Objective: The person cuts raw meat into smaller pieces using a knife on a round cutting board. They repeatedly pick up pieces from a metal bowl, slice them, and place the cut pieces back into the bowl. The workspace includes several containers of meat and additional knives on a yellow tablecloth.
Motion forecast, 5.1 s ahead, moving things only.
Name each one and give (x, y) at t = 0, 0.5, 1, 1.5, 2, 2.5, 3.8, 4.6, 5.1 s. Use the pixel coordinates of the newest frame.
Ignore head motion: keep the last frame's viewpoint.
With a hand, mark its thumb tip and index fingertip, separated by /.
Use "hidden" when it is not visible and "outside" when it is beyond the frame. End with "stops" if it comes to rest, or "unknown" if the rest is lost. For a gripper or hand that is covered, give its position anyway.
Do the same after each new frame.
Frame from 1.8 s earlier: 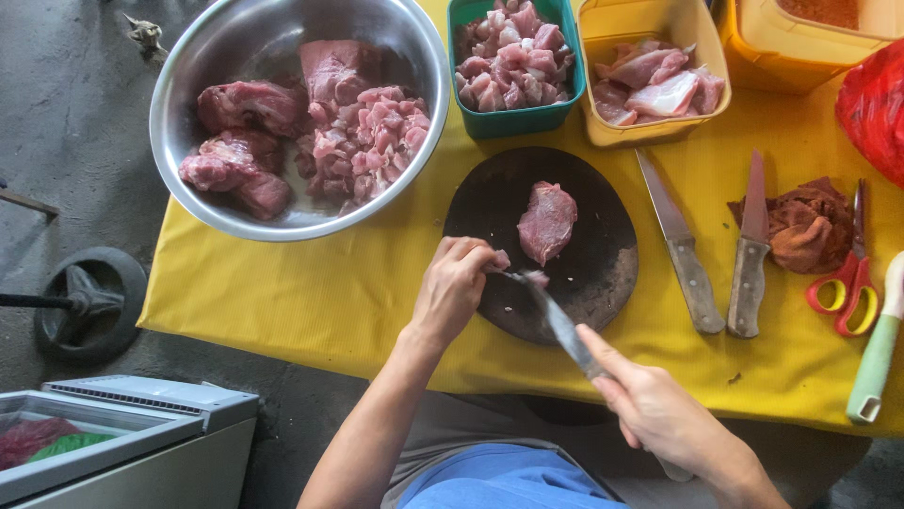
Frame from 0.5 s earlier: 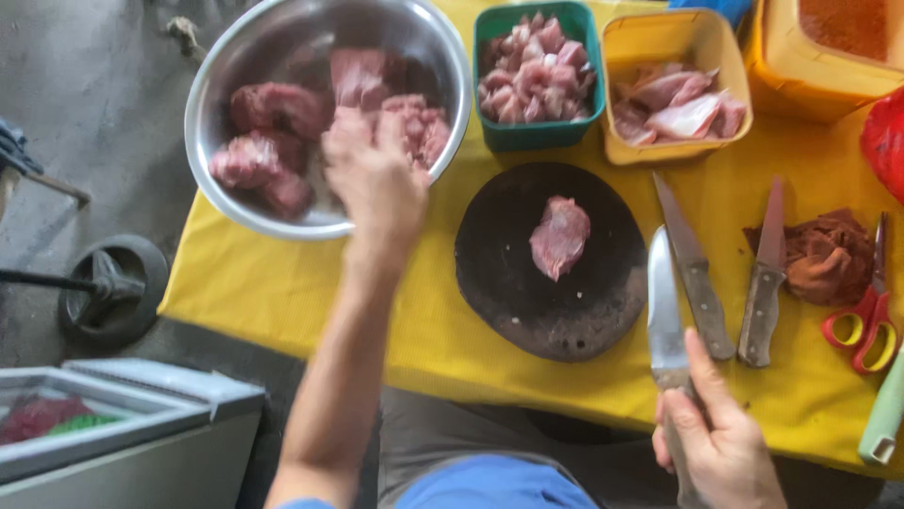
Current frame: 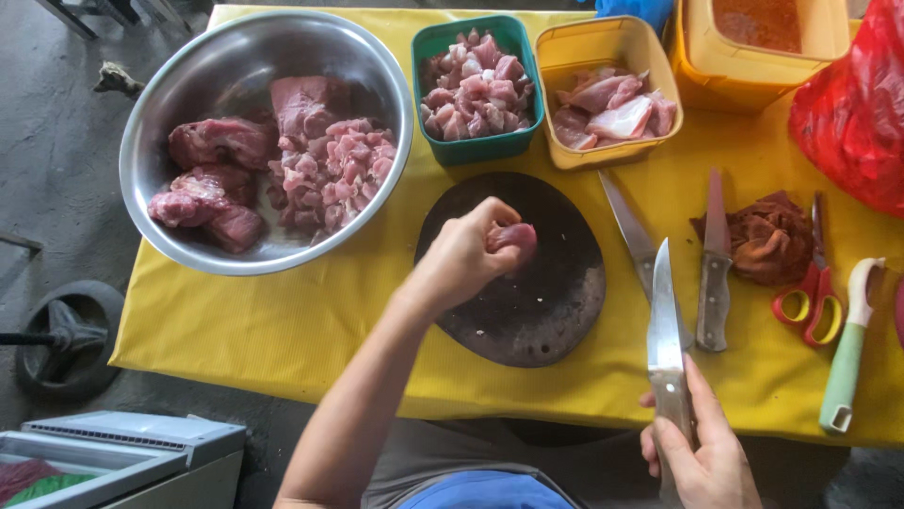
wooden-handled kitchen knife: (667, 365) (558, 322) (532, 278) (523, 259) (594, 360) (558, 285) (550, 297) (530, 286) (510, 244)
piece of raw meat: (513, 242) (503, 267) (511, 256) (511, 254) (508, 254) (500, 255) (487, 260) (488, 257) (485, 236)
left hand: (510, 252)/(508, 229) (470, 240)/(464, 220) (504, 245)/(494, 224) (493, 232)/(489, 222) (494, 236)/(483, 218) (492, 244)/(481, 219) (472, 245)/(460, 221) (477, 258)/(466, 231) (476, 238)/(467, 217)
right hand: (658, 422)/(680, 353) (567, 368)/(571, 309) (541, 318)/(540, 267) (534, 310)/(534, 259) (608, 410)/(605, 347) (571, 329)/(570, 278) (564, 338)/(561, 282) (561, 344)/(539, 279) (531, 290)/(516, 239)

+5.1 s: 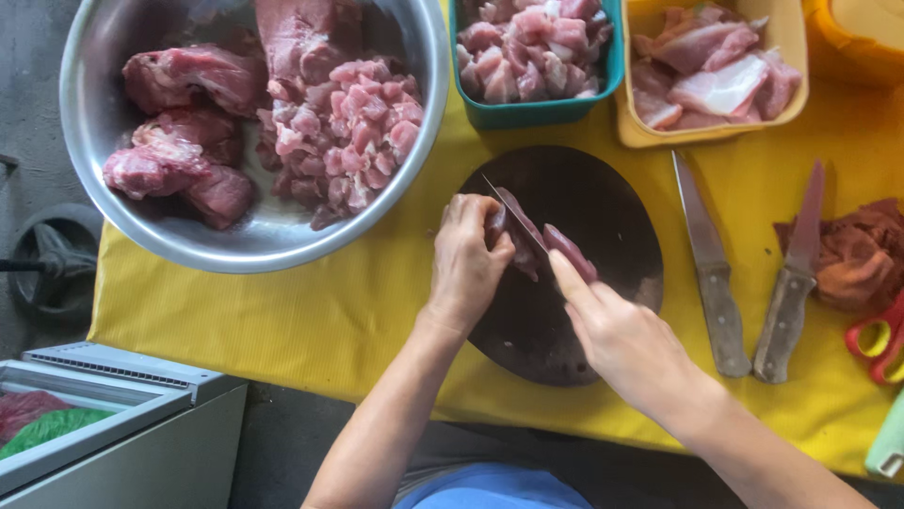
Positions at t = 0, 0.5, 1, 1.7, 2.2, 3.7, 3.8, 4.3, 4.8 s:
wooden-handled kitchen knife: (545, 250) (533, 240) (539, 243) (607, 369) (565, 341) (515, 262) (526, 284) (577, 384) (534, 293)
piece of raw meat: (514, 236) (511, 232) (521, 239) (477, 240) (507, 262) (492, 230) (498, 232) (515, 303) (517, 309)
left hand: (502, 235)/(494, 212) (489, 229)/(481, 201) (506, 217)/(489, 201) (459, 228)/(469, 198) (487, 238)/(474, 211) (490, 247)/(486, 230) (489, 245)/(485, 229) (470, 271)/(488, 252) (497, 316)/(499, 306)
right hand: (566, 308)/(553, 246) (553, 293)/(539, 234) (553, 298)/(549, 244) (624, 432)/(622, 359) (573, 396)/(580, 331) (526, 315)/(525, 255) (540, 341)/(538, 279) (600, 446)/(600, 378) (557, 351)/(551, 294)

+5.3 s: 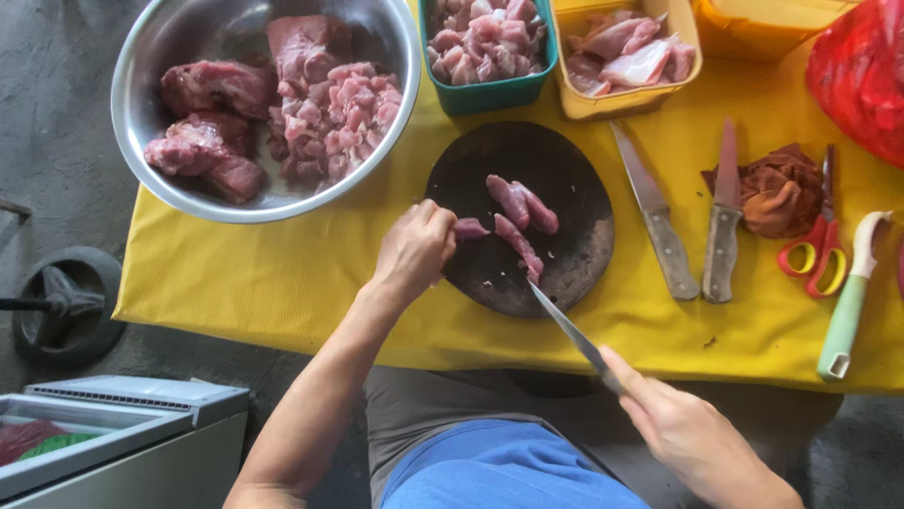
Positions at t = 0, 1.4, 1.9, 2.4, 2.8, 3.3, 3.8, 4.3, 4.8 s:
wooden-handled kitchen knife: (590, 353) (586, 295) (585, 260) (541, 225) (596, 316) (561, 280) (537, 243) (598, 315) (552, 293)
piece of raw meat: (466, 229) (515, 231) (527, 224) (526, 207) (519, 224) (506, 222) (506, 215) (499, 237) (498, 226)
left hand: (456, 232)/(453, 227) (502, 247)/(489, 232) (514, 235)/(509, 219) (523, 231)/(520, 223) (517, 228)/(517, 222) (502, 237)/(499, 224) (499, 231)/(497, 225) (504, 250)/(494, 223) (492, 244)/(489, 231)
right hand: (619, 407)/(604, 345) (609, 346)/(604, 289) (597, 320)/(594, 265) (563, 280)/(554, 230) (622, 371)/(609, 303) (582, 334)/(570, 273) (559, 292)/(545, 243) (621, 367)/(607, 304) (574, 353)/(571, 294)

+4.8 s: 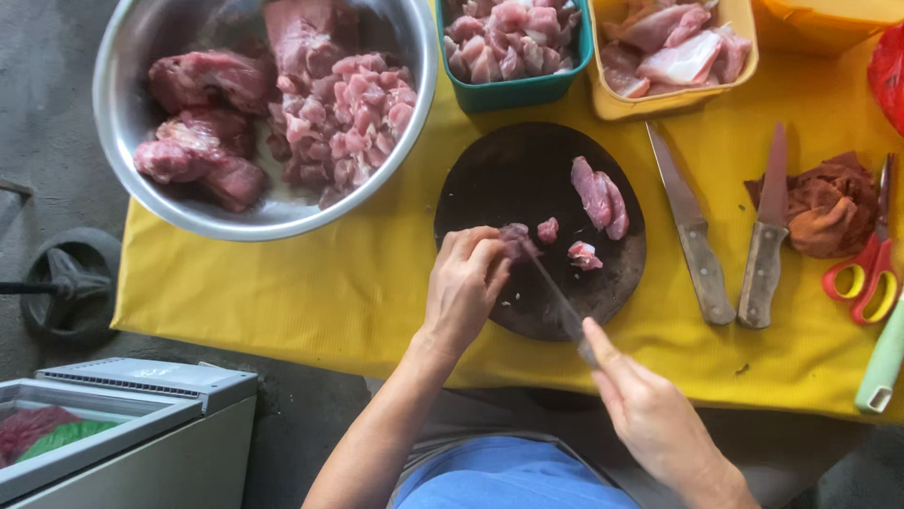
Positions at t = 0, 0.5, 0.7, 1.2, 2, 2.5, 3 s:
wooden-handled kitchen knife: (569, 317) (540, 281) (517, 247) (584, 342) (516, 268) (579, 359) (584, 321)
piece of raw meat: (510, 242) (505, 241) (502, 235) (487, 245) (488, 245) (485, 265) (472, 260)
left hand: (504, 262)/(501, 247) (501, 257)/(499, 244) (501, 253)/(498, 243) (497, 265)/(484, 224) (485, 259)/(480, 253) (480, 271)/(482, 259) (454, 259)/(460, 248)
right hand: (592, 382)/(590, 320) (558, 334)/(549, 277) (540, 302)/(529, 248) (612, 405)/(598, 334) (536, 323)/(523, 267) (610, 422)/(594, 349) (598, 380)/(598, 317)

